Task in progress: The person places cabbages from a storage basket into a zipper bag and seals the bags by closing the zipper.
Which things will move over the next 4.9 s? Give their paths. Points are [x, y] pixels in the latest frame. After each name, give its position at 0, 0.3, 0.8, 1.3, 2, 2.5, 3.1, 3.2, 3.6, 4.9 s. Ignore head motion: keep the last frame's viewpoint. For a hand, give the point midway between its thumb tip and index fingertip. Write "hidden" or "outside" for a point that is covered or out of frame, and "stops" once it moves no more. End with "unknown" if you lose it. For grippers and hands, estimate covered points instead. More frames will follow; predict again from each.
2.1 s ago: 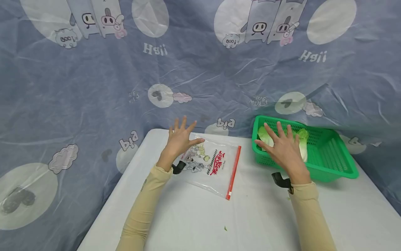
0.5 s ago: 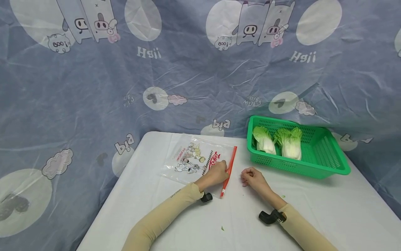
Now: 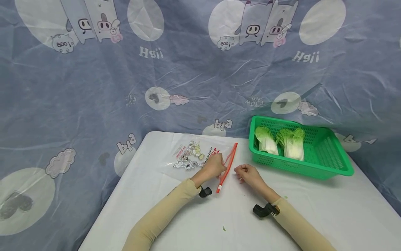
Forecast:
clear zipper bag with red zip: [198, 163] [197, 162] [192, 150] [195, 150] [190, 156] stops
napa cabbage: [267, 142] [267, 142] [267, 142] [267, 142] [267, 142] [267, 142] [265, 141] [265, 141] [265, 139] [271, 132]
left hand: [228, 167] [225, 160] [208, 140] [201, 135] [216, 149] [216, 151] [217, 152] [218, 152] [218, 153] [216, 149]
right hand: [241, 170] [233, 162] [228, 158] [227, 161] [236, 159] [269, 142] [274, 141] [274, 143] [271, 143] [277, 137]

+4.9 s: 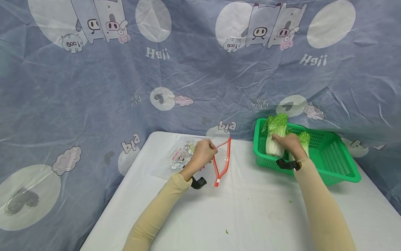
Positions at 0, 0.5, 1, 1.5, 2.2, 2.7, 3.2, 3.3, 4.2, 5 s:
clear zipper bag with red zip: [193, 158] [193, 157] [194, 157] [195, 156] [199, 156] [201, 158] [199, 163] [199, 163] [204, 171] [207, 169]
napa cabbage: [276, 135] [280, 132] [280, 124] [245, 135] [231, 147] [227, 156] [225, 162] [224, 162] [222, 177] [223, 172]
left hand: [220, 150] [220, 150] [220, 149] [221, 148] [220, 145] [224, 144] [227, 146] [228, 147] [237, 155] [234, 152]
right hand: [282, 140] [289, 135] [287, 129] [252, 142] [237, 151] [231, 159] [226, 167] [227, 167] [230, 172] [235, 170]

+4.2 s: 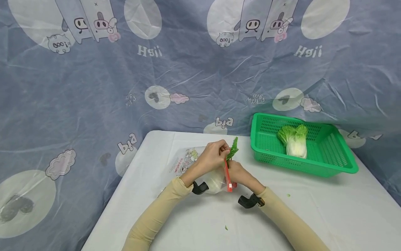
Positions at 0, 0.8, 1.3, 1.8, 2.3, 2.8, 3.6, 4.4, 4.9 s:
clear zipper bag with red zip: [200, 169] [203, 167] [205, 165] [211, 160] [219, 155] [229, 149] [230, 141] [232, 143] [228, 143]
napa cabbage: [219, 174] [220, 169] [220, 166] [221, 158] [225, 152] [234, 147] [234, 137] [232, 146] [228, 153]
left hand: [233, 151] [230, 148] [228, 148] [224, 142] [221, 136] [222, 166] [219, 135] [215, 130] [207, 125]
right hand: [227, 169] [231, 166] [241, 151] [240, 149] [251, 138] [259, 132] [268, 129] stops

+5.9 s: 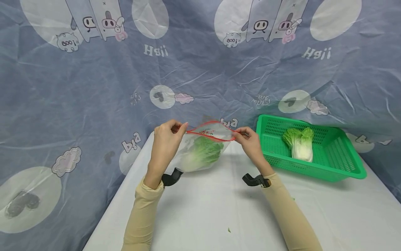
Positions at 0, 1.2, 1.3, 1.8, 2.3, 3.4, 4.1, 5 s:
clear zipper bag with red zip: [204, 149] [211, 170] stops
napa cabbage: [202, 154] [198, 164] [198, 164] [194, 164] stops
napa cabbage: [301, 144] [301, 144] [301, 144] [301, 144] [301, 144] [300, 144] [303, 137] [293, 125]
left hand: [192, 127] [236, 155] [236, 155] [236, 157] [238, 159] [239, 159] [236, 156] [233, 152]
right hand: [238, 133] [244, 142] [244, 143] [252, 146] [297, 140] [308, 149] [310, 142] [302, 128]

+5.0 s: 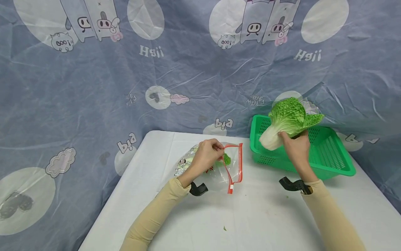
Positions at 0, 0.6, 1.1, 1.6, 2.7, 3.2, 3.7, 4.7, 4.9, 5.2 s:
napa cabbage: [285, 123] [254, 142] [241, 155] [235, 167] [232, 173] [229, 179] [226, 178] [218, 172] [217, 171] [217, 165]
left hand: [228, 151] [226, 148] [227, 147] [228, 150] [228, 154] [236, 155] [239, 160] [230, 151] [228, 150] [223, 143]
right hand: [294, 127] [260, 148] [248, 161] [242, 169] [241, 173] [237, 175] [233, 172] [242, 164] [242, 161] [246, 149]

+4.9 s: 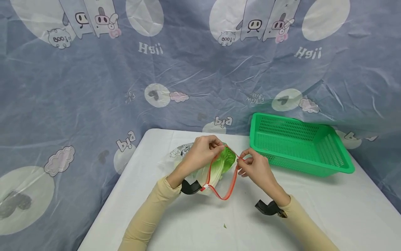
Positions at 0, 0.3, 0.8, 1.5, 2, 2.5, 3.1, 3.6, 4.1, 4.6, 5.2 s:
clear zipper bag with red zip: [204, 169] [212, 165] [225, 156] [229, 155] [227, 149] [217, 141] [202, 152] [205, 158] [208, 159] [206, 150] [196, 134]
napa cabbage: [185, 162] [192, 164] [205, 168] [225, 175] [222, 166] [211, 158] [196, 164] [195, 170] [201, 173] [202, 167] [194, 146]
napa cabbage: [218, 169] [218, 163] [232, 152] [234, 148] [233, 140] [223, 136] [206, 144] [211, 154] [216, 154] [215, 147] [201, 129]
left hand: [228, 148] [224, 141] [225, 162] [216, 137] [203, 121] [195, 115] [202, 122] [217, 134] [211, 130] [186, 115] [170, 107]
right hand: [243, 159] [246, 147] [259, 134] [273, 136] [273, 131] [262, 130] [247, 131] [220, 137] [223, 140] [246, 141] [238, 124]

